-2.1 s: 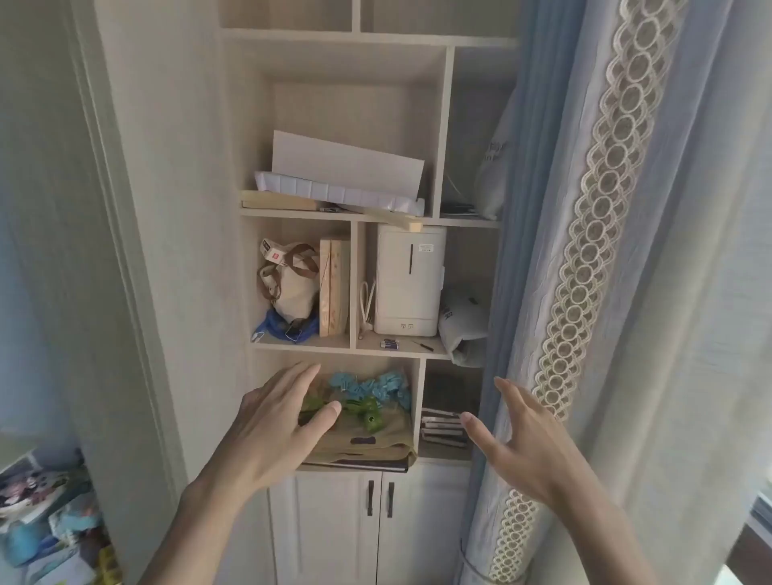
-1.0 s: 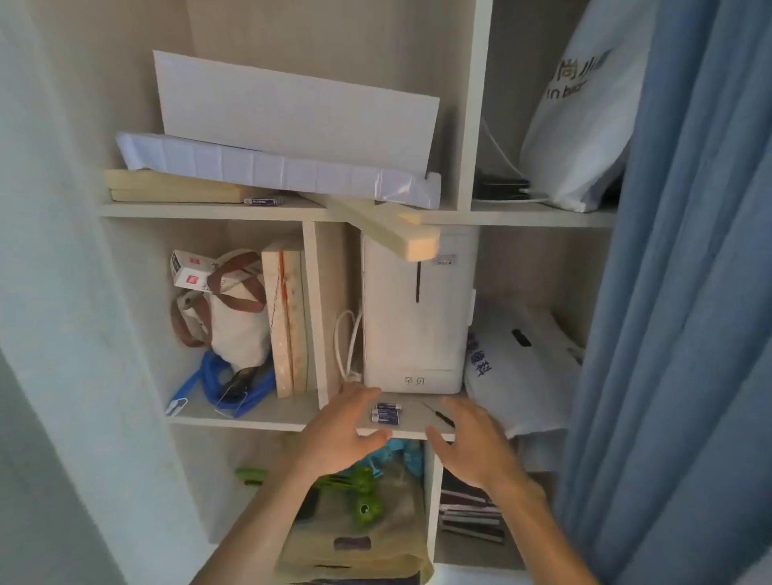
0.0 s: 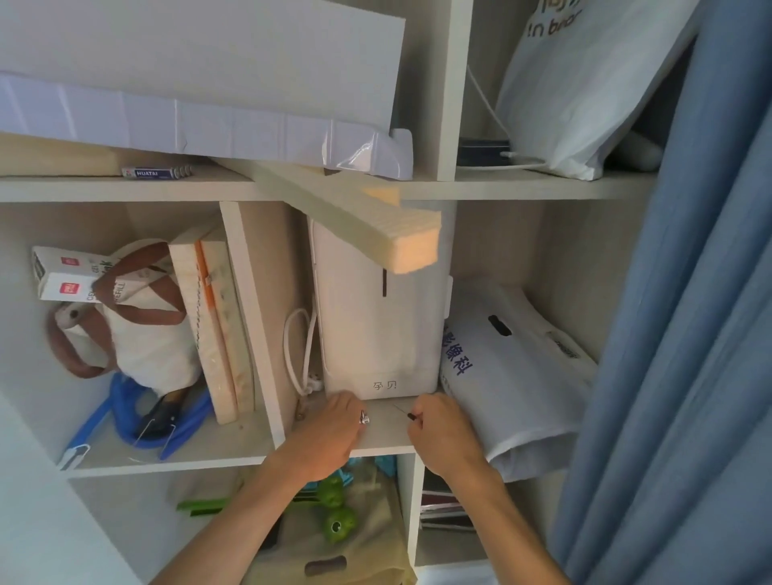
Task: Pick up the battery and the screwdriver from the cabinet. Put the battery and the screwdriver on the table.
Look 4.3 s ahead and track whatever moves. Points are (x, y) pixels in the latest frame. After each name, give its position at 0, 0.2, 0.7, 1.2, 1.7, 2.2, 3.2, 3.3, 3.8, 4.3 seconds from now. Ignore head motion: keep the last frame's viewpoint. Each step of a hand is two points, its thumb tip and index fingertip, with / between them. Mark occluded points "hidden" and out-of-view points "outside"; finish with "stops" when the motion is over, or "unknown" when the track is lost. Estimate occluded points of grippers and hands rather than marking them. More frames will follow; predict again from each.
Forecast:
small black screwdriver: (411, 416) (416, 411) (311, 436) outside hidden hidden hidden hidden hidden outside
bunch of purple batteries: (363, 419) (351, 407) (119, 523) hidden hidden hidden hidden hidden hidden outside
left hand: (353, 432)/(360, 415) (343, 420)/(351, 416) (138, 525)/(126, 527) unknown
right hand: (428, 422)/(424, 435) (426, 412)/(419, 415) (320, 444)/(306, 440) outside unknown

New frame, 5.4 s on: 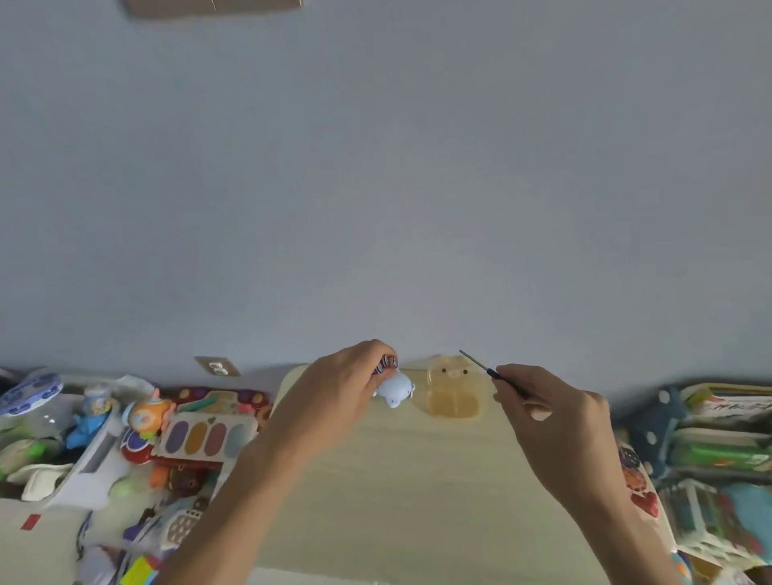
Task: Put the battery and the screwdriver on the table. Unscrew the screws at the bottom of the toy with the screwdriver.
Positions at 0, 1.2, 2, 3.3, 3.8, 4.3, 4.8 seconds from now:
small black screwdriver: (495, 375) (464, 458) (478, 456) (443, 531) (439, 536) (443, 528) (443, 526)
bunch of purple batteries: (385, 364) (404, 472) (399, 474) (399, 474) (399, 474) hidden hidden
light blue toy airplane: (394, 388) (394, 388) (392, 379) (424, 517) stops
left hand: (385, 366)/(387, 361) (420, 486)/(417, 452) (394, 397)/(390, 363) (430, 545)/(428, 505) stops
right hand: (501, 390)/(494, 379) (470, 462)/(462, 462) (485, 463)/(480, 461) (452, 534)/(444, 535) (443, 534)/(448, 534) (459, 525)/(451, 528) (454, 526)/(450, 531)

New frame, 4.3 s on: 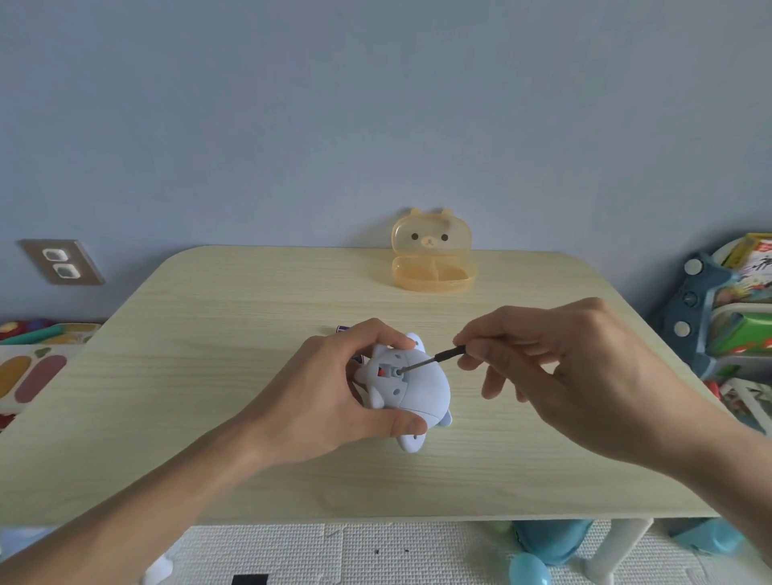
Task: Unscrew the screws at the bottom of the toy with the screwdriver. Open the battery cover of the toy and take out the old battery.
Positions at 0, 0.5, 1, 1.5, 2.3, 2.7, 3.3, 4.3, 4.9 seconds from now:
small black screwdriver: (444, 356) (444, 350) (447, 359) (456, 364) (543, 370) hidden hidden hidden (526, 357)
light blue toy airplane: (405, 390) (410, 389) (415, 390) (421, 392) (422, 391) (423, 394) (425, 394) (416, 394) (420, 401)
light blue battery cover: (426, 387) (429, 387) (435, 387) (440, 390) (441, 386) (443, 388) (447, 389) (458, 386) (553, 428)
right hand: (477, 338)/(461, 353) (466, 347)/(460, 354) (460, 340)/(472, 352) (462, 335)/(473, 382) (551, 372)/(555, 368) (445, 393)/(426, 361) (424, 403)/(404, 367) (450, 407)/(433, 368) (542, 386)/(522, 392)

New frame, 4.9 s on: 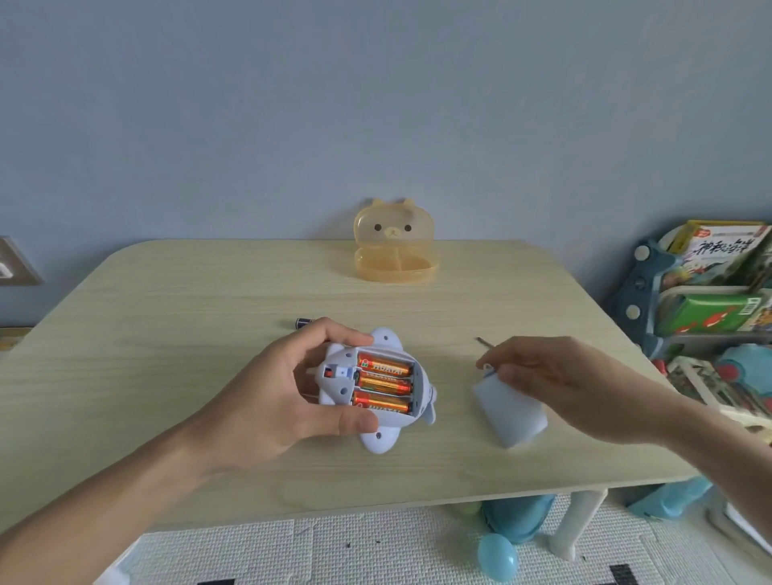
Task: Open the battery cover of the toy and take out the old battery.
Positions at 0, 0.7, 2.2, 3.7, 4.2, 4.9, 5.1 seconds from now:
light blue toy airplane: (376, 388) (385, 392) (396, 409) (407, 383) (417, 386) (394, 391) (382, 401)
light blue battery cover: (510, 409) (491, 412) stops
orange battery: (385, 365) (390, 366) (385, 380) (380, 232) (379, 243) (377, 259) (377, 259)
orange battery: (385, 384) (391, 386) (390, 400) (409, 376) (418, 380) (398, 384) (392, 395)
orange battery: (381, 403) (388, 404) (394, 419) (413, 390) (423, 397) (401, 401) (390, 412)
left hand: (378, 423)/(371, 348) (369, 423)/(377, 350) (389, 479)/(416, 378) (392, 226)/(397, 224) (387, 257)/(394, 253) (380, 446)/(382, 358) (355, 431)/(367, 354)
right hand: (500, 369)/(481, 376) (409, 468)/(377, 353) (425, 427)/(406, 386) (440, 364)/(434, 363) (448, 372)/(443, 362) (424, 378)/(426, 377) (417, 406)/(419, 371)

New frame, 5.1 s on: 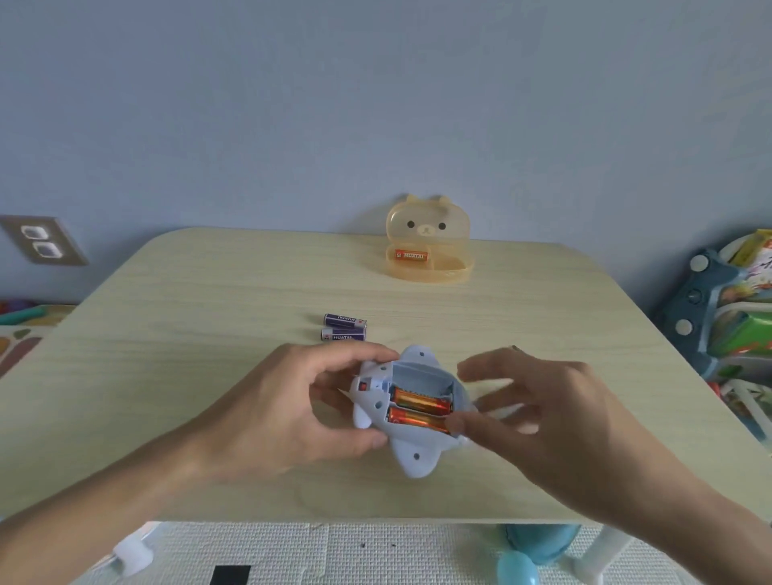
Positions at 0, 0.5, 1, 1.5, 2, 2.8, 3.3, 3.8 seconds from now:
light blue toy airplane: (410, 408) (405, 421) (402, 420) (402, 430) (396, 429) (401, 432) (407, 436) (409, 431)
orange battery: (421, 402) (417, 415) (411, 414) (412, 425) (408, 424) (413, 427) (419, 432) (414, 421)
orange battery: (417, 420) (410, 432) (406, 433) (407, 444) (401, 439) (405, 444) (411, 449) (416, 444)
left hand: (380, 437)/(397, 357) (373, 441)/(398, 367) (371, 440)/(401, 368) (366, 449)/(402, 378) (358, 450)/(393, 373) (365, 448)/(400, 374) (367, 449)/(406, 382) (375, 449)/(407, 370)
right hand: (449, 418)/(451, 379) (418, 492)/(385, 409) (417, 488)/(395, 414) (417, 497)/(370, 414) (424, 501)/(397, 427) (422, 492)/(382, 412) (422, 504)/(380, 426) (417, 419)/(430, 397)

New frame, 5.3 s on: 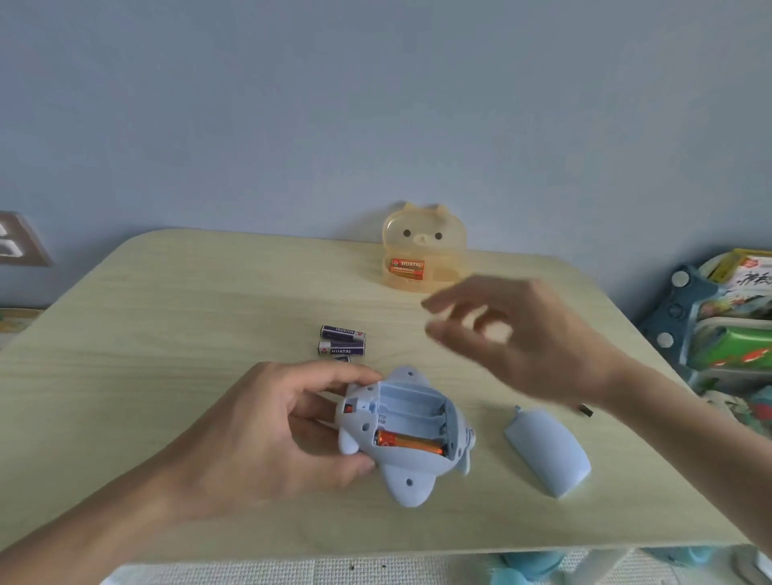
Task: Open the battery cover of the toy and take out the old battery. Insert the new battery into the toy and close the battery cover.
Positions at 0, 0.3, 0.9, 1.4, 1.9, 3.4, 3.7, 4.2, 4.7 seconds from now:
purple battery: (343, 334) (343, 334) (343, 334) (343, 334) (343, 334) (343, 334) (343, 334) (349, 335) (376, 324)
light blue toy airplane: (403, 432) (427, 424) (435, 470) (427, 475) (420, 454) (432, 439) stops
orange battery: (410, 443) (445, 444) (446, 486) (430, 485) (429, 465) (422, 268) (427, 268) (413, 269) (413, 269)
left hand: (370, 466)/(389, 383) (393, 470)/(407, 383) (439, 584)/(500, 503) (430, 536)/(465, 474) (431, 556)/(447, 440) (421, 262)/(421, 256) (416, 273)/(417, 265) (338, 332)/(349, 327) (368, 329)/(381, 306)
right hand: (431, 327)/(426, 307) (473, 515)/(453, 358) (468, 509)/(427, 401) (456, 509)/(418, 427) (452, 498)/(424, 386) (464, 497)/(442, 380) (465, 499)/(442, 379) (460, 500)/(439, 385) (466, 498)/(444, 382)

